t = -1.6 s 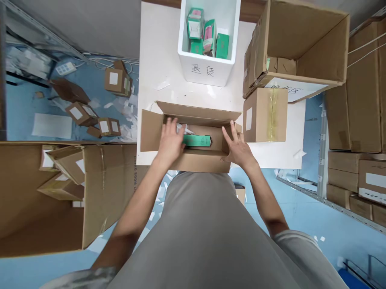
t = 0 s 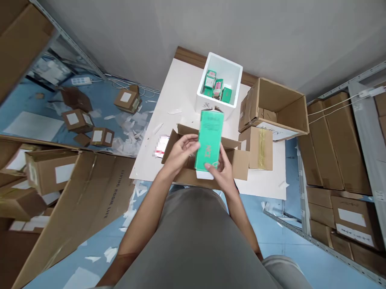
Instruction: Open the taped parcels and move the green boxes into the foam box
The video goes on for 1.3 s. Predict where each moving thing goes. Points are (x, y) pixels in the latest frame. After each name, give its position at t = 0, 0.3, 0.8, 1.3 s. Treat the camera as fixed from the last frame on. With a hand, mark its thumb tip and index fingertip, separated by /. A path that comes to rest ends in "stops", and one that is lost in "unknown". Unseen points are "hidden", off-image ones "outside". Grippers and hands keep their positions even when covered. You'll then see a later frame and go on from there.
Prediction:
green carton with pink bottle picture: (209, 142) (202, 146) (192, 138) (188, 137)
left hand: (203, 145)/(199, 137) (198, 149)/(205, 145) (196, 146)/(191, 134) (193, 146)/(184, 133)
right hand: (206, 161)/(214, 143) (212, 163)/(201, 160) (200, 163)/(211, 148) (185, 161)/(199, 144)

